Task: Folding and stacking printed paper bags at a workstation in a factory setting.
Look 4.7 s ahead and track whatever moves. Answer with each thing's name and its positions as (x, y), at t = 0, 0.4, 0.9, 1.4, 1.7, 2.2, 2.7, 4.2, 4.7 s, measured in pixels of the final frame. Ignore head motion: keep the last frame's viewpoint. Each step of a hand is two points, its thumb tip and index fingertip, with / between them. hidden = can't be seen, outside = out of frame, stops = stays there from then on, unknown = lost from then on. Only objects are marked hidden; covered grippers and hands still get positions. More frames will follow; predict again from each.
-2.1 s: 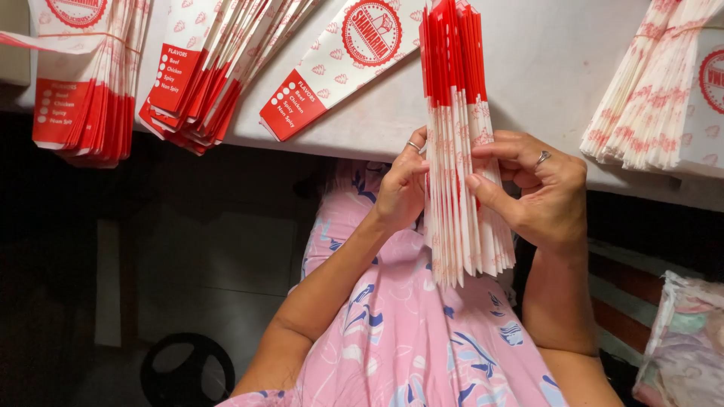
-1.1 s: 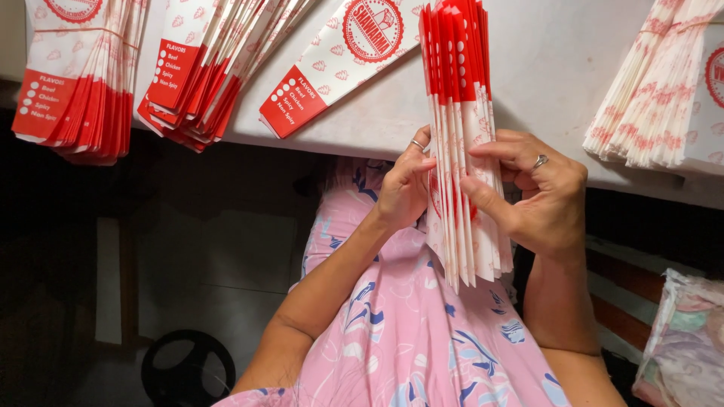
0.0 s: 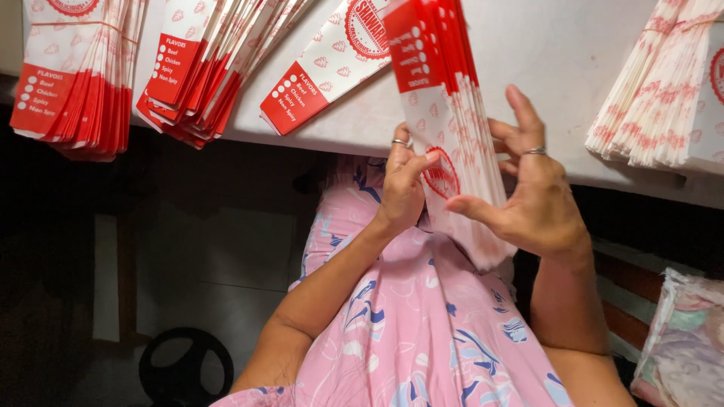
stack of flat red-and-white paper bags: (452, 136) (449, 130) (459, 112) (463, 110) (464, 85) stops
nested bunch of shawarma paper bags: (345, 54) (345, 54) (345, 54) (345, 54) (345, 54) (347, 38) outside (333, 123) (268, 109)
left hand: (435, 152)/(425, 121) (489, 227)/(488, 203) (401, 154)/(434, 62) (399, 141)/(412, 94) (407, 120)/(430, 36) (339, 72)/(315, 20) (307, 46)/outside (287, 173)/(279, 99) (232, 175)/(199, 103)
right hand: (449, 208)/(516, 88) (533, 98)/(474, 92) (508, 163)/(474, 68) (512, 149)/(488, 49) (515, 128)/(498, 23) (450, 102)/(442, 53) (454, 111)/(468, 36) (551, 73)/(570, 64) (606, 70)/(589, 77)

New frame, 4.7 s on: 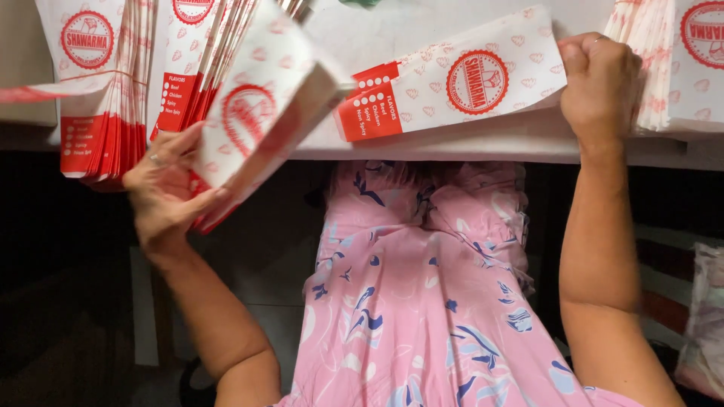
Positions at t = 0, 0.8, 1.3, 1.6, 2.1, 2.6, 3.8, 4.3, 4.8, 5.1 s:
nested bunch of shawarma paper bags: (255, 124) (339, 142) (285, 140) (374, 146) (382, 146) (374, 153) (370, 157) (319, 167) (316, 164) (363, 158)
shawarma paper bag: hidden (457, 95) (441, 64) (441, 64) (441, 64) (441, 64) hidden hidden hidden hidden
shawarma paper bag: hidden hidden hidden hidden hidden (488, 116) (453, 62) hidden hidden hidden
shawarma paper bag: hidden hidden hidden hidden hidden hidden hidden (423, 118) (446, 72) (446, 72)
left hand: (228, 187)/(193, 126) (303, 186)/(293, 124) (261, 196)/(235, 136) (335, 181)/(330, 125) (342, 185)/(335, 126) (337, 192)/(326, 131) (332, 194)/(319, 137) (289, 208)/(272, 151) (287, 209)/(264, 152) (328, 199)/(312, 139)
right hand: (574, 46)/(560, 55) (510, 53)/(512, 88) (598, 34)/(588, 15) (452, 109)/(466, 95) (468, 109)/(472, 92) (475, 99)/(473, 84) (455, 117)/(456, 97) (487, 61)/(493, 67) (507, 57)/(502, 58) (446, 120)/(453, 105)

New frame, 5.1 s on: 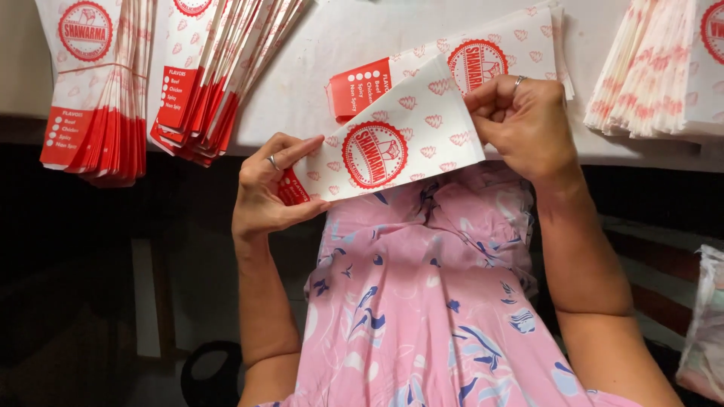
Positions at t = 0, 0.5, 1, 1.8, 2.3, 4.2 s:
nested bunch of shawarma paper bags: (368, 157) (281, 167) (344, 158) (287, 168) (234, 154) (285, 81)
shawarma paper bag: hidden (446, 90) (452, 53) hidden hidden hidden
shawarma paper bag: hidden hidden hidden (429, 93) outside hidden
left hand: (331, 199)/(316, 137) (258, 215)/(232, 161) (309, 202)/(292, 142) (265, 217)/(239, 158) (217, 215)/(187, 159) (419, 111)/outside
right hand: (453, 119)/(461, 103) (523, 67)/(539, 53) (446, 118)/(456, 92) (572, 41)/(565, 20) outside unknown

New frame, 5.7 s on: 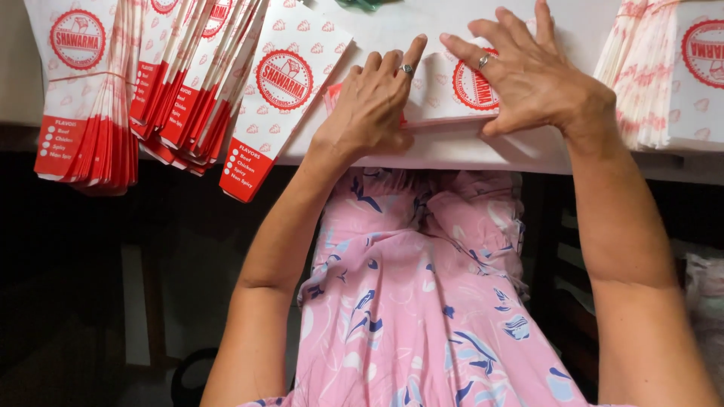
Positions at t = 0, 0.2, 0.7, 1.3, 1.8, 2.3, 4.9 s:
nested bunch of shawarma paper bags: (281, 93) (281, 93) (281, 93) (279, 106) (356, 150) (380, 148) hidden
left hand: (398, 128)/(421, 35) (420, 141)/(419, 40) (437, 126)/(420, 65) (288, 142)/(238, 110) (315, 187)/(301, 139) (345, 194)/(322, 125) (390, 123)/(396, 68)
right hand: (491, 130)/(447, 36) (467, 143)/(451, 30) (464, 104)/(473, 47) (475, 103)/(485, 44) (444, 80)/(446, 54) (468, 103)/(477, 80) unknown

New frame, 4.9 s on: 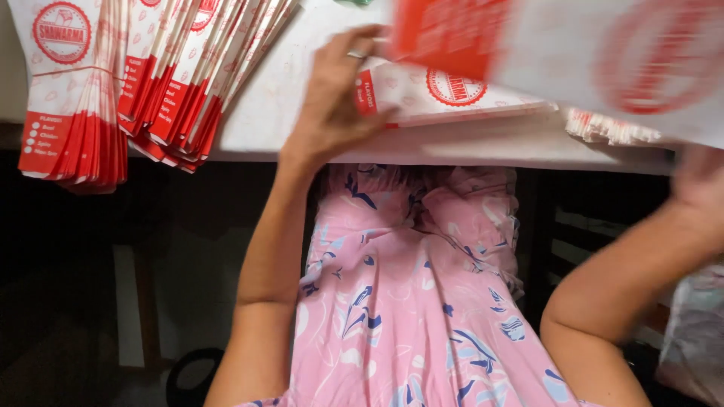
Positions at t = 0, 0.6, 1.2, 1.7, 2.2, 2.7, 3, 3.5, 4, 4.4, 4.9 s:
nested bunch of shawarma paper bags: hidden hidden hidden hidden hidden hidden (354, 31) (431, 116) (410, 137) (393, 147) (383, 153)
left hand: (384, 115)/(390, 58) (406, 144)/(389, 69) (445, 127)/(421, 40) (442, 120)/(422, 50) (303, 38)/(269, 4) (172, 9)/(156, 16) (328, 69)/(324, 66) (406, 171)/(391, 88) (390, 183)/(380, 105) (375, 188)/(361, 113) (365, 193)/(350, 116)

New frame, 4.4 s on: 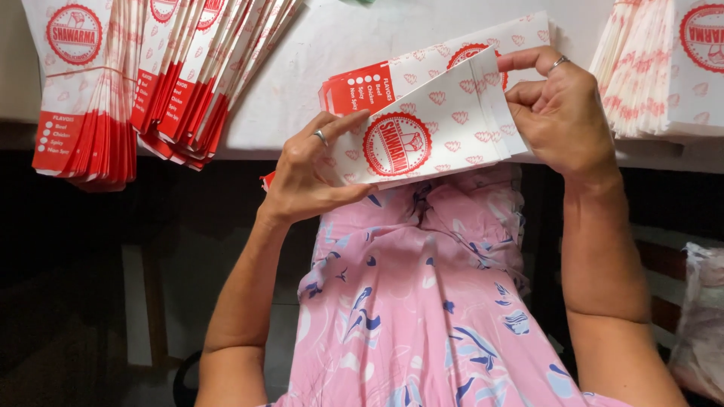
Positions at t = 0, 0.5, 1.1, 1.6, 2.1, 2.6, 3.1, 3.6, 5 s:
nested bunch of shawarma paper bags: (394, 145) (384, 150) (241, 128) (246, 106) (374, 126) (349, 151) (257, 159) (381, 153) (358, 159)
shawarma paper bag: (503, 113) (501, 115) (468, 53) (444, 77) (357, 79) (357, 79) hidden hidden hidden
shawarma paper bag: hidden hidden hidden hidden hidden (448, 109) (428, 71) (428, 71) hidden
left hand: (377, 185)/(362, 111) (366, 190)/(350, 114) (236, 168)/(194, 116) (245, 148)/(193, 97) (350, 163)/(332, 97) (327, 185)/(311, 124) (245, 199)/(210, 140) (364, 200)/(349, 121) (341, 204)/(320, 132)
right hand: (492, 102)/(497, 68) (473, 92)/(488, 94) (587, 26)/(617, 15) (563, 62)/(541, 67) (459, 75)/(471, 60) (485, 78)/(491, 73) (579, 58)/(560, 48) (466, 116)/(472, 103) (455, 119)/(460, 98)

